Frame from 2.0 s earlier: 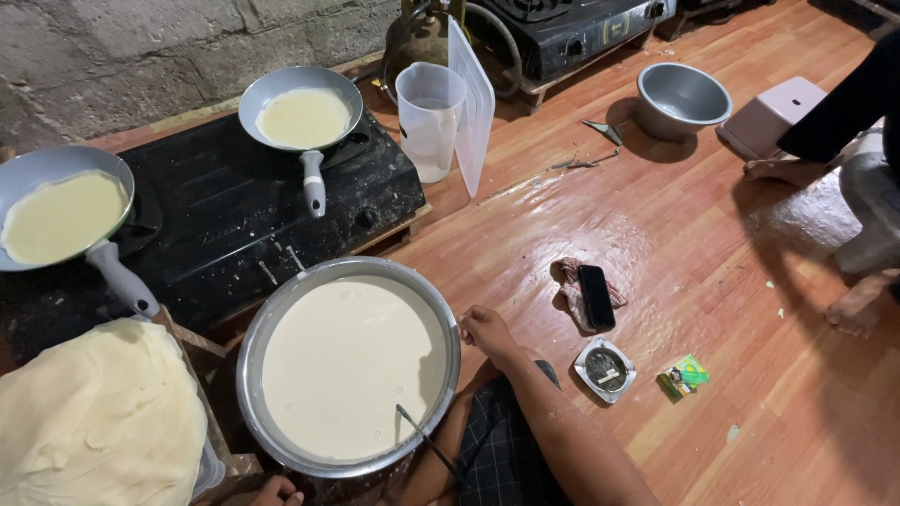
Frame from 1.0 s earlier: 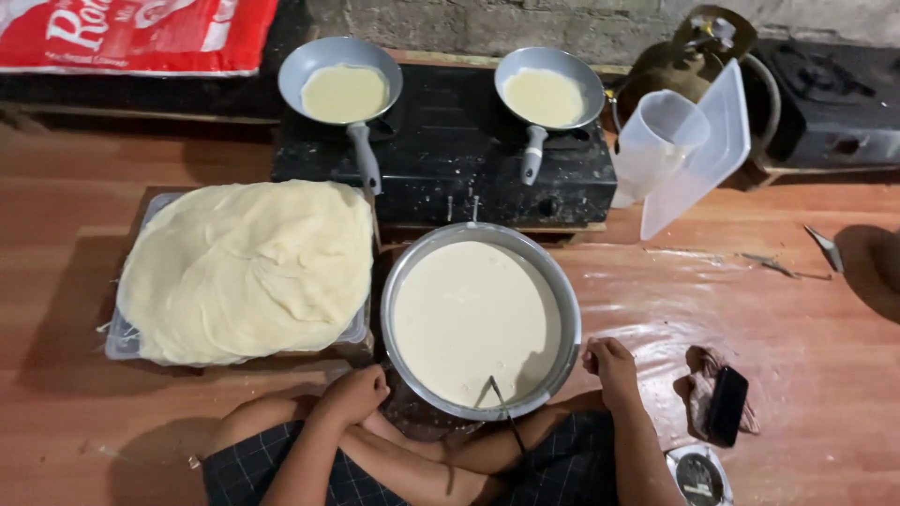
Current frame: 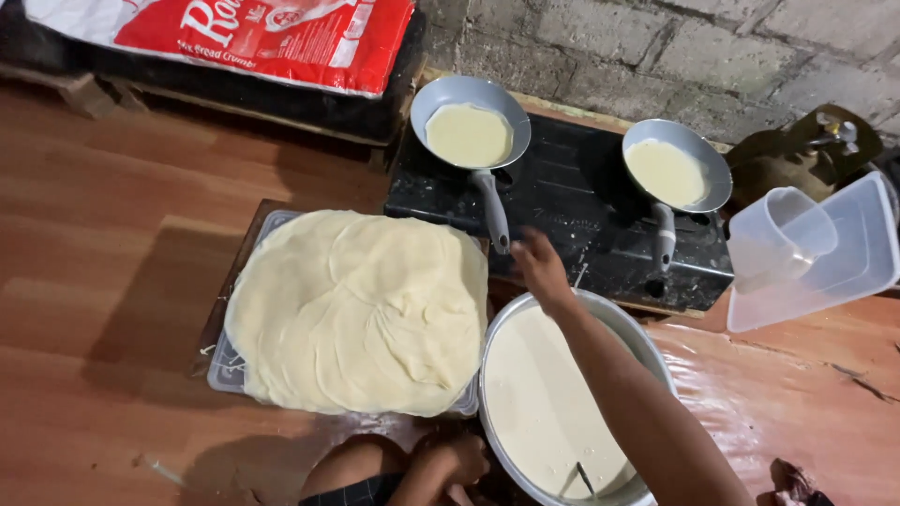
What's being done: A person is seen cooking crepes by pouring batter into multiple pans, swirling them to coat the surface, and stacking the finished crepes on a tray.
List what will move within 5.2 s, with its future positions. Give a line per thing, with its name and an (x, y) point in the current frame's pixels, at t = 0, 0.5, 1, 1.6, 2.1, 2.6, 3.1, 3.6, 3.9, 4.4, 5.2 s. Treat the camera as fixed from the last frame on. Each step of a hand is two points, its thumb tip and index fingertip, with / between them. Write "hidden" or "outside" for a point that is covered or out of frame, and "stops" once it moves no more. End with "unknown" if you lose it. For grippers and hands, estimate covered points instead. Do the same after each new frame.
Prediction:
frying pan with plain gray handle: (471, 126) (469, 133) (446, 206) (476, 140) (505, 126) (479, 132) stops
frying pan with white-banded handle: (676, 169) (676, 169) (676, 169) (676, 169) (676, 169) (676, 169) (678, 177) (627, 175) (500, 266) (412, 275) (681, 196)
thin pale cooked crepe: (470, 135) (471, 127) (453, 210) (402, 340) (402, 340) (402, 340) (402, 340) (402, 340) (402, 340) hidden hidden
thin pale cooked crepe: (665, 173) (665, 173) (665, 173) (665, 173) (665, 173) (665, 173) (669, 179) (621, 179) (492, 278) (461, 305) (411, 350)
left hand: (481, 467)/(476, 470) (485, 470)/(483, 469) (471, 457)/(473, 457) (477, 457)/(474, 453) (483, 458)/(477, 447) (480, 458)/(471, 450) (472, 466)/(475, 450) (465, 449)/(458, 443) (450, 416)/(446, 404) (464, 451)/(457, 437) (466, 478)/(471, 459)
right hand: (518, 250)/(524, 234) (490, 244)/(488, 230) (551, 353)/(532, 328) (560, 333)/(554, 283) (536, 217)/(528, 205) (495, 222)/(498, 205) (653, 250)/(676, 238) (685, 339)/(680, 342) (634, 453)/(622, 446) (561, 488)/(555, 440) (703, 276)/(698, 277)

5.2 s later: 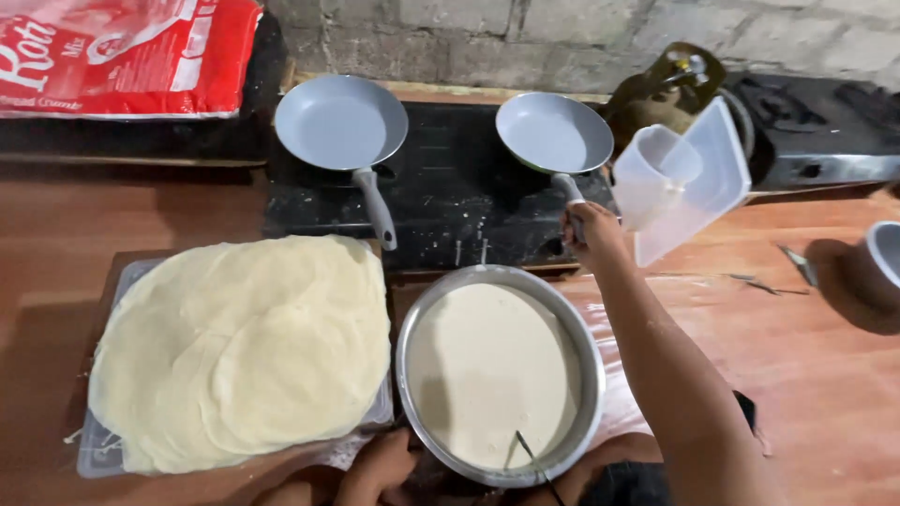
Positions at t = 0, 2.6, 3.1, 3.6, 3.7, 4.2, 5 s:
frying pan with plain gray handle: (342, 126) (342, 126) (342, 126) (330, 126) (333, 128) (402, 224) (522, 395)
long-handled metal ladle: (536, 464) (573, 417) (570, 434) (566, 418) (578, 416) (598, 415) (633, 416)
right hand: (575, 205)/(571, 207) (607, 444)/(601, 431) (587, 446)/(576, 433) (615, 460)/(606, 445) (623, 453)/(617, 437) (643, 430)/(632, 424) (695, 451)/(685, 440)

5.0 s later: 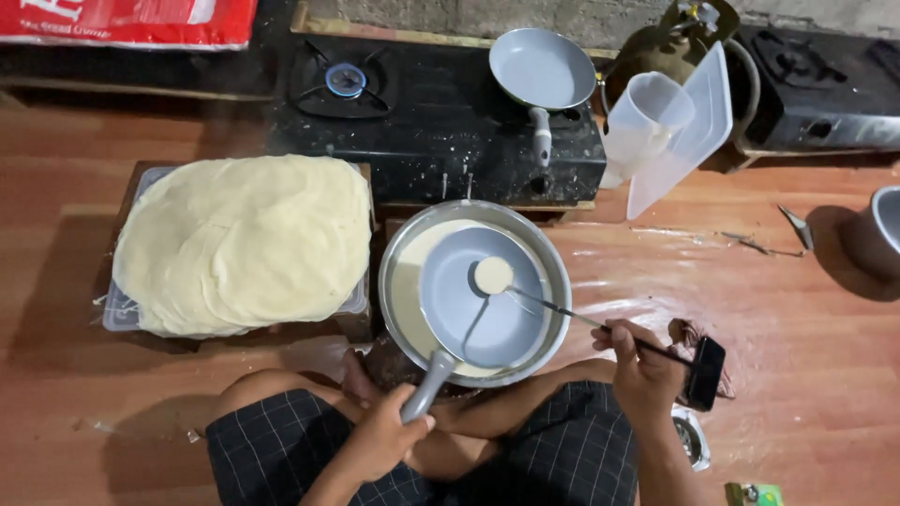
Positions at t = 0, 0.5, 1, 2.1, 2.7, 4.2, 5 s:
frying pan with plain gray handle: (482, 298) (536, 260) (495, 275) (505, 290) (448, 172) (337, 52) (337, 52)
frying pan with white-banded handle: (541, 72) (541, 72) (541, 72) (541, 72) (541, 72) (541, 72) (464, 117)
long-handled metal ladle: (577, 318) (633, 307) (619, 323) (617, 302) (590, 300) (545, 338) (581, 314)
left hand: (427, 421)/(425, 406) (450, 371)/(451, 343) (438, 351)/(436, 344) (398, 436)/(400, 394) (393, 305)/(380, 278) (549, 115)/(534, 118) (462, 253)/(459, 239)
right hand: (618, 334)/(613, 328) (661, 366)/(658, 354) (642, 373)/(639, 356) (690, 416)/(683, 401) (661, 393)/(650, 374) (582, 364)/(576, 357) (602, 338)/(593, 330)

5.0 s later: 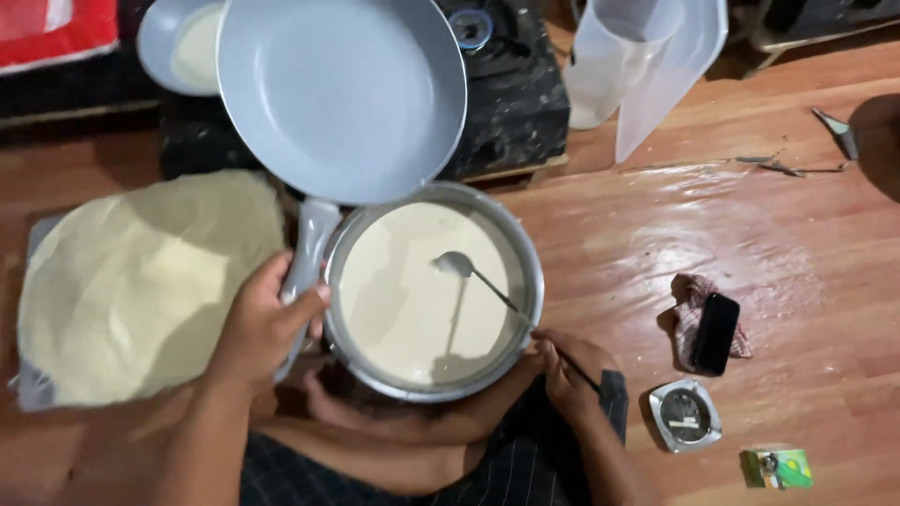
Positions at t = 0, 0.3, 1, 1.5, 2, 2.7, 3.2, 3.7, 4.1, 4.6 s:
frying pan with white-banded handle: (342, 96) (278, 204) (413, 331) (434, 293) (388, 320) (479, 295) outside outside outside outside
long-handled metal ladle: (520, 315) (507, 323) (488, 362) (516, 385) (505, 373) (621, 303) (534, 340) (519, 325) (519, 326) (505, 360)
left hand: (325, 288)/(325, 269) (283, 400)/(277, 379) (345, 482)/(343, 469) (343, 438)/(341, 428) (314, 417)/(319, 422) (360, 459)/(378, 425) (436, 84)/(435, 86) (467, 78)/(467, 79) (416, 201)/(405, 181) (340, 395)/(341, 378)
right hand: (545, 342)/(537, 332) (540, 328)/(533, 323) (537, 379)/(531, 366) (554, 451)/(545, 435) (543, 435)/(539, 417) (726, 457)/(729, 421) (577, 377)/(566, 368) (563, 352)/(555, 344) (538, 348)/(534, 339) (527, 383)/(531, 367)

